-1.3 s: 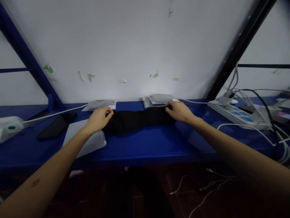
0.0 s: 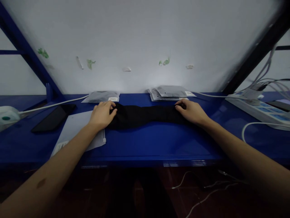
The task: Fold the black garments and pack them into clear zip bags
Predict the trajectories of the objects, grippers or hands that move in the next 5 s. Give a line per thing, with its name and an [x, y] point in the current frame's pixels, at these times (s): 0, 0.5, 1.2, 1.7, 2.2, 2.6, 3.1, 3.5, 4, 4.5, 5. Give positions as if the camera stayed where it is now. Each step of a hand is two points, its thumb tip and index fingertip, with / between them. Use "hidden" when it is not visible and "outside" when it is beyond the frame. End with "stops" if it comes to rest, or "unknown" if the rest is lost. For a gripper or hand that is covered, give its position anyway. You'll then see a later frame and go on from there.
black garment: [146, 114] [145, 114] [145, 114] [146, 114] [145, 113] [147, 112] [151, 114] [152, 117] [145, 121] [161, 120] [160, 125]
left hand: [115, 109]/[115, 107] [114, 110]/[115, 107] [114, 111]/[116, 107] [113, 110]/[115, 110] [123, 105]/[123, 102] [161, 131]/[153, 126] [160, 130]/[154, 128] [177, 148]/[167, 141] [178, 148]/[168, 145] [172, 137]/[161, 146] [141, 117]/[139, 121]
right hand: [177, 107]/[174, 106] [177, 106]/[175, 106] [177, 107]/[175, 106] [178, 107]/[176, 107] [178, 106]/[176, 105] [178, 105]/[175, 104] [182, 101]/[179, 102] [164, 83]/[163, 81] [141, 111]/[135, 104] [154, 112]/[152, 109] [158, 110]/[159, 109]

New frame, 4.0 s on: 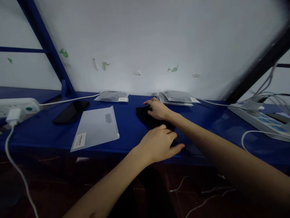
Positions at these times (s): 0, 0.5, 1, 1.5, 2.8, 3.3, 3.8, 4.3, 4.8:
black garment: [153, 121] [167, 122] [166, 127] [167, 126] [179, 132] [159, 127] [160, 128] [156, 124] [155, 122]
clear zip bag with label: [96, 127] [96, 127] [96, 127] [117, 115] [140, 108] [139, 109] [145, 107] [146, 104] [148, 105]
left hand: [184, 147]/[175, 144] [179, 136]/[169, 143] [153, 117]/[150, 120] [129, 123]/[127, 121] [144, 115]/[145, 116] [144, 119]/[148, 119] [144, 107]/[145, 109] [147, 111]/[149, 111] [144, 116]/[143, 118]
right hand: [149, 112]/[143, 105] [161, 113]/[159, 110] [165, 112]/[166, 112] [166, 113]/[164, 112] [171, 117]/[167, 116] [157, 110]/[151, 107] [151, 122]/[147, 123] [151, 116]/[145, 117] [153, 110]/[151, 113]

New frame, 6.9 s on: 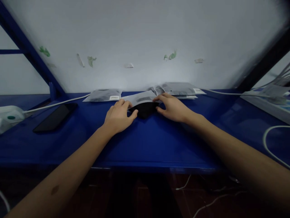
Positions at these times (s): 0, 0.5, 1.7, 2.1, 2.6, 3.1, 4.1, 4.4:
black garment: [145, 109] [142, 109] [146, 107] [148, 104] hidden hidden [135, 123] [135, 123]
clear zip bag with label: [140, 100] [141, 100] [142, 103] [144, 102] [144, 99] [141, 98] [134, 123] [133, 123]
left hand: [135, 112]/[132, 109] [138, 114]/[131, 108] [137, 115]/[137, 106] [134, 112]/[137, 110] [137, 110]/[140, 113] [128, 98]/[129, 103] [138, 110]/[133, 109] [142, 116]/[137, 106]
right hand: [158, 109]/[153, 102] [155, 107]/[153, 105] [161, 99]/[161, 99] [158, 100]/[154, 96] [143, 112]/[142, 113] [156, 99]/[155, 100] [160, 103]/[157, 103] [158, 104]/[157, 105]

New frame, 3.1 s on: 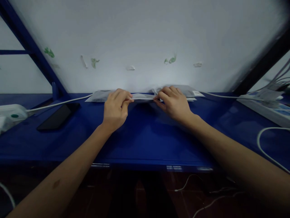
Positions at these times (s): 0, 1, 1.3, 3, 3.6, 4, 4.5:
clear zip bag with label: [143, 97] [135, 121] [133, 122] [111, 89] [106, 91] stops
clear zip bag with label: [184, 90] [184, 90] [184, 90] [184, 90] [179, 88] [157, 90] [145, 111]
left hand: [130, 97]/[131, 102] [139, 109]/[134, 109] [142, 115]/[137, 106] [121, 86]/[121, 87] [143, 110]/[142, 111] [143, 103]/[144, 98] [146, 106]/[142, 111]
right hand: [156, 99]/[155, 100] [160, 103]/[158, 103] [159, 104]/[157, 105] [156, 106]/[154, 108] [188, 97]/[196, 92] [172, 95]/[169, 92] [153, 101]/[156, 107]

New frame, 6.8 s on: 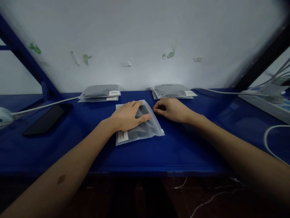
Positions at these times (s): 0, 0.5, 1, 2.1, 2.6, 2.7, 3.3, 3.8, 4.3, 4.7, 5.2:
clear zip bag with label: [137, 123] [141, 124] [141, 124] [108, 120] [101, 123] [101, 122] [83, 122] stops
black garment: [140, 123] [145, 123] [146, 121] [163, 108] [153, 118] [153, 117] [151, 115] [156, 111] [158, 109] [155, 109] [158, 110]
left hand: [150, 115]/[144, 102] [155, 118]/[150, 103] [156, 119]/[151, 102] [134, 103]/[127, 108] [127, 103]/[120, 101] [127, 103]/[121, 101] [129, 101]/[126, 101] [145, 108]/[145, 107] [130, 103]/[125, 109] [130, 105]/[126, 105] [127, 106]/[125, 106]
right hand: [156, 109]/[154, 112] [154, 105]/[154, 108] [151, 113]/[157, 117] [155, 106]/[162, 107] [149, 109]/[161, 116] [149, 109]/[161, 115] [142, 120]/[149, 118] [159, 94]/[158, 94] [201, 99]/[200, 95] [179, 101]/[179, 103] [189, 97]/[188, 96]

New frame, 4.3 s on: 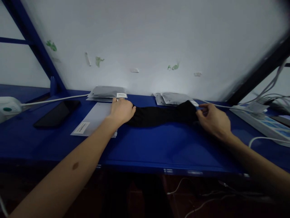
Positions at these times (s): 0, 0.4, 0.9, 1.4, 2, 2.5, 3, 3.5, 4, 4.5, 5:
black garment: [161, 115] [158, 115] [160, 116] [160, 114] [158, 114] [170, 114] [166, 133] [171, 138] [166, 132] [168, 136] [163, 133]
left hand: [136, 106]/[130, 112] [136, 109]/[131, 108] [132, 109]/[131, 109] [130, 108]/[128, 108] [129, 107]/[129, 107] [127, 110]/[129, 108] [124, 155]/[127, 148] [133, 136]/[133, 139] [148, 124]/[148, 123] [145, 119]/[147, 120] [149, 111]/[146, 111]
right hand: [199, 109]/[199, 106] [180, 110]/[179, 111] [189, 107]/[187, 106] [191, 108]/[187, 106] [188, 107]/[187, 108] [210, 114]/[210, 112] [219, 161]/[208, 156] [216, 138]/[209, 142] [192, 127]/[187, 125] [196, 123]/[192, 122] [177, 108]/[175, 109]

